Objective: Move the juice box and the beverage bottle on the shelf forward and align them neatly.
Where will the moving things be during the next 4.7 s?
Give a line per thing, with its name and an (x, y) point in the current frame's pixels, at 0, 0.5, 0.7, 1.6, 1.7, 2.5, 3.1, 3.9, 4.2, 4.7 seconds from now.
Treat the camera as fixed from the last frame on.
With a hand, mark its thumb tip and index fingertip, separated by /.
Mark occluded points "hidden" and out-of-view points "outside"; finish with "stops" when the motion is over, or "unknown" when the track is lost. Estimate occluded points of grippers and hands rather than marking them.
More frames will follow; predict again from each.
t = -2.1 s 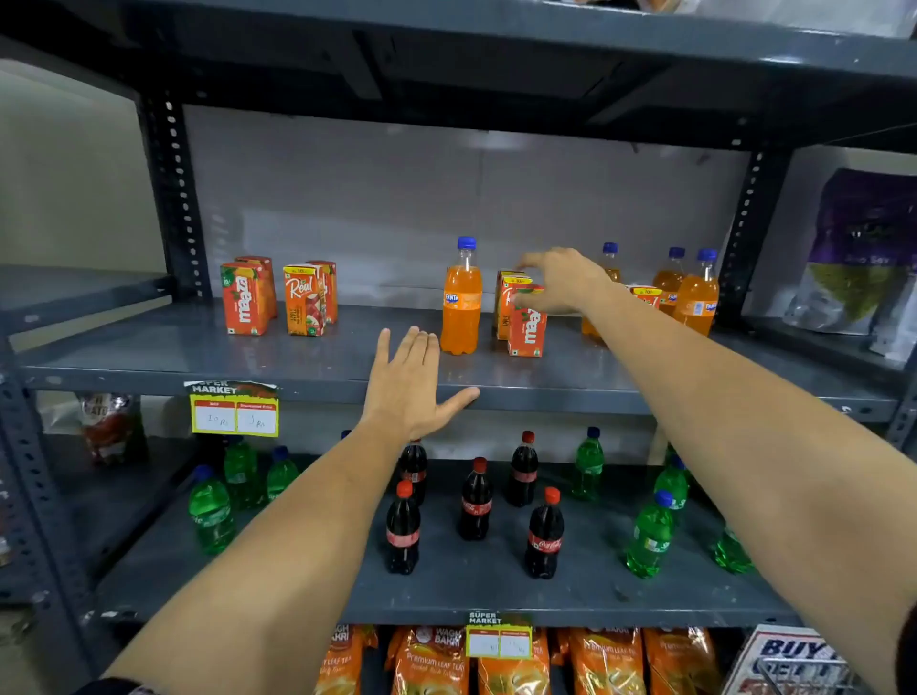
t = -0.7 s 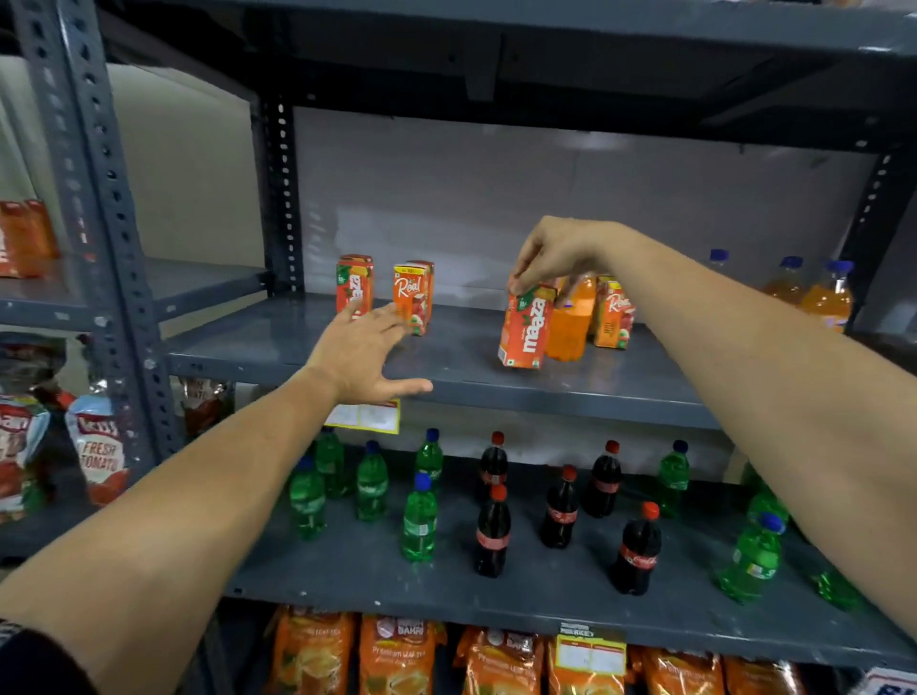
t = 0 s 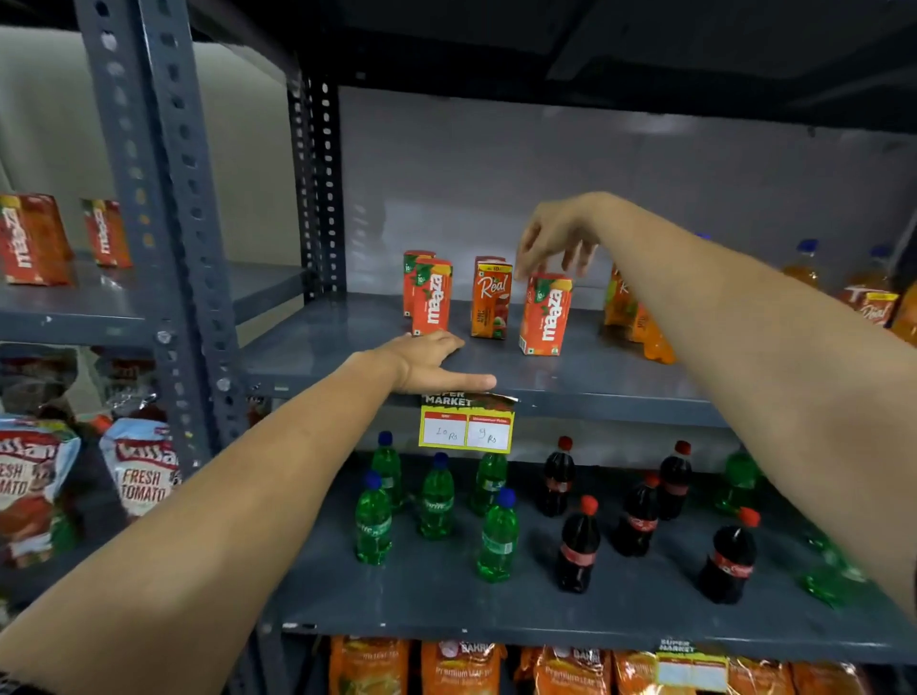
orange Real juice box: (491, 299) (490, 302) (493, 295) (730, 322) (759, 322) (755, 337) stops
orange Real juice box: (868, 308) (868, 308) (868, 308) (868, 308) (868, 308) (868, 308) (878, 331) (854, 330) (864, 340) (789, 339)
left hand: (491, 380)/(460, 341) (490, 370)/(463, 343) (492, 365)/(461, 343) (674, 417)/(621, 368) (701, 412)/(644, 364) (741, 407)/(665, 378) (790, 417)/(716, 374) (785, 418)/(715, 379) (781, 421)/(718, 375) (705, 429)/(649, 374)
right hand: (514, 275)/(518, 270) (493, 275)/(471, 274) (496, 262)/(476, 264) (760, 281)/(727, 284) (780, 283)/(750, 286) (779, 296)/(736, 285) (892, 305)/(853, 273) (861, 309)/(841, 296) (869, 311)/(852, 299) (795, 306)/(774, 299)

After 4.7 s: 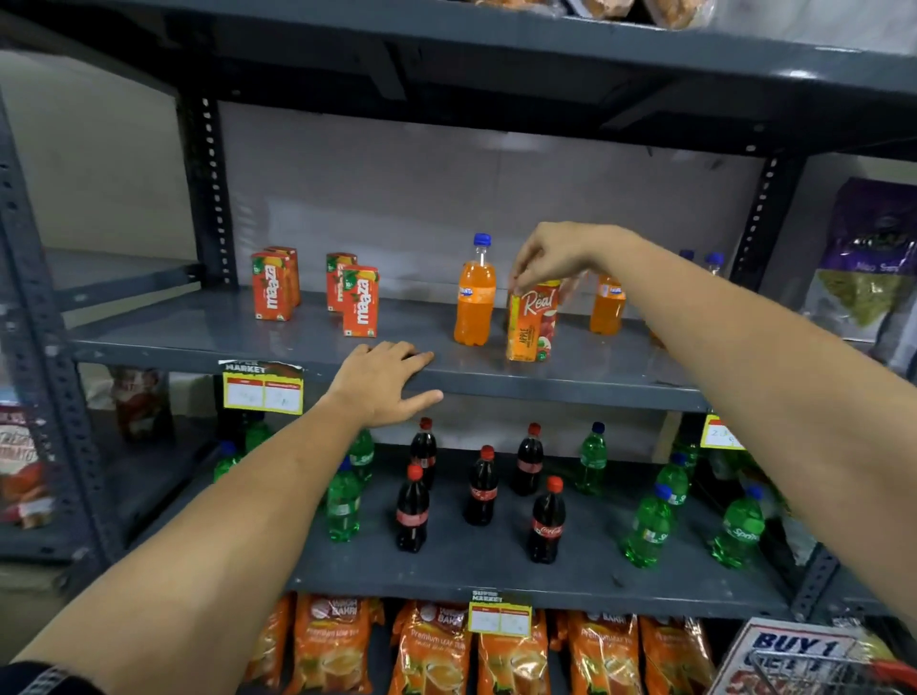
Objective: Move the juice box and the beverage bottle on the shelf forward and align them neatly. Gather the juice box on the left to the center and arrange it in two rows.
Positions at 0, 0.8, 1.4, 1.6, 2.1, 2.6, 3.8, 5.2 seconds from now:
orange Real juice box: (532, 321) (424, 324) stops
orange Fanta bottle: (476, 292) (476, 292) (473, 296) (473, 294) (498, 295) (630, 325) (647, 306) (602, 304)
left hand: (440, 390)/(429, 350) (409, 388)/(382, 344) (456, 422)/(444, 371) (465, 413)/(453, 368) (483, 411)/(458, 367) (600, 417)/(563, 386) (611, 397)/(592, 359) (252, 292)/(257, 249)
right hand: (515, 291)/(514, 287) (404, 280)/(408, 269) (471, 265)/(465, 241) (476, 257)/(467, 251) (508, 244)/(503, 242) (631, 270)/(622, 268) (647, 257)/(631, 255) (335, 280)/(335, 255)

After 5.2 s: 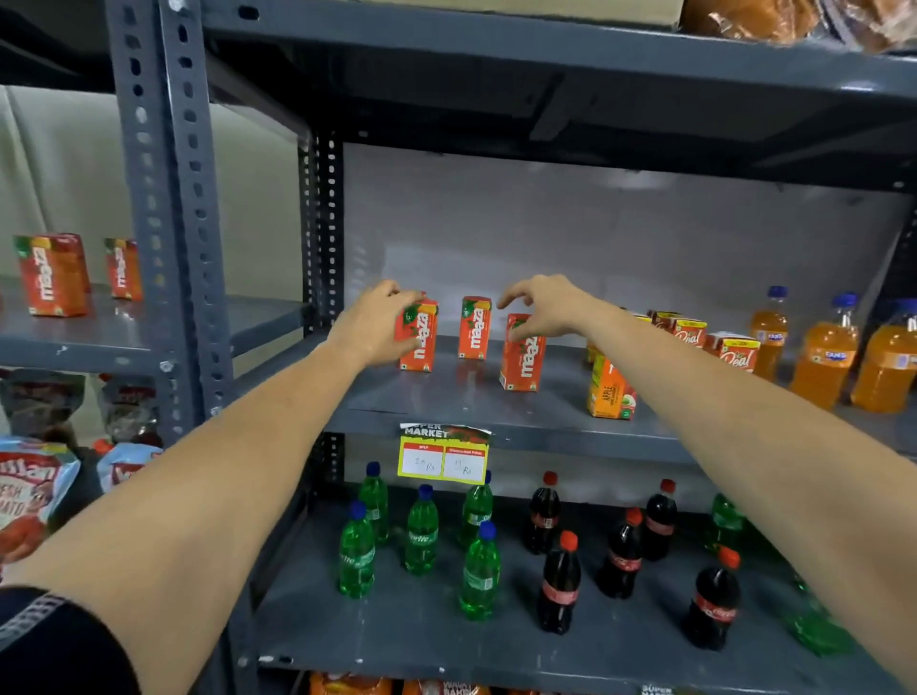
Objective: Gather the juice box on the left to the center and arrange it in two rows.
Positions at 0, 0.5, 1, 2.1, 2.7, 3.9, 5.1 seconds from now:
red Maaza juice box: (523, 353) (521, 351) (486, 334) (474, 338) stops
orange Real juice box: (732, 355) (732, 355) (732, 355) (732, 355) (732, 355) (719, 369) (717, 370)
orange Real juice box: (612, 385) (612, 385) (612, 385) (612, 385) (612, 385) (642, 362) (649, 363)
red Maaza juice box: (417, 335) (421, 337) (415, 334) (403, 332) stops
left hand: (418, 344)/(420, 296) (423, 322)/(438, 300) (414, 316)/(431, 299) (406, 317)/(420, 294) (583, 337)/(569, 311) (663, 342)/(648, 324) (676, 352)/(649, 316)
right hand: (510, 331)/(501, 302) (519, 325)/(502, 316) (486, 312)/(472, 301) (476, 315)/(461, 302) (653, 318)/(634, 307) (730, 348)/(697, 329) (728, 351)/(696, 325)

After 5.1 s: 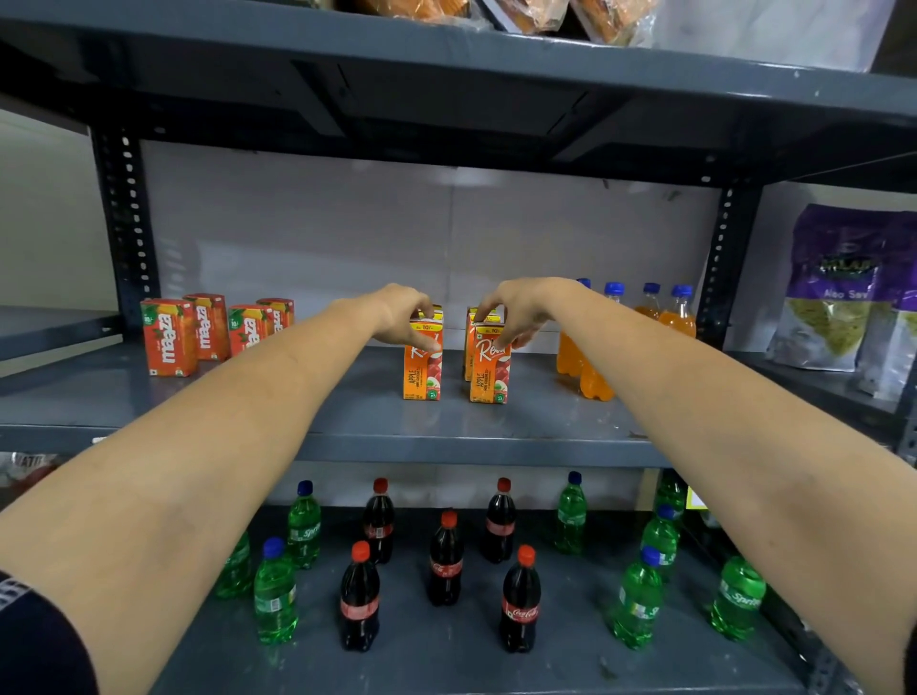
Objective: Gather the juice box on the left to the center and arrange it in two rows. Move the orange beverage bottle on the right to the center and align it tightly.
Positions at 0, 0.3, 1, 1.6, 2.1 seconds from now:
orange Fanta bottle: (678, 317) (678, 317) (669, 352) (658, 344) (658, 345)
left hand: (438, 347)/(428, 311) (450, 340)/(434, 302) (567, 336)/(555, 278) (637, 361)/(632, 276) (632, 370)/(620, 277)
right hand: (495, 344)/(477, 319) (514, 344)/(499, 316) (665, 340)/(653, 318) (667, 353)/(683, 281) (662, 358)/(692, 280)

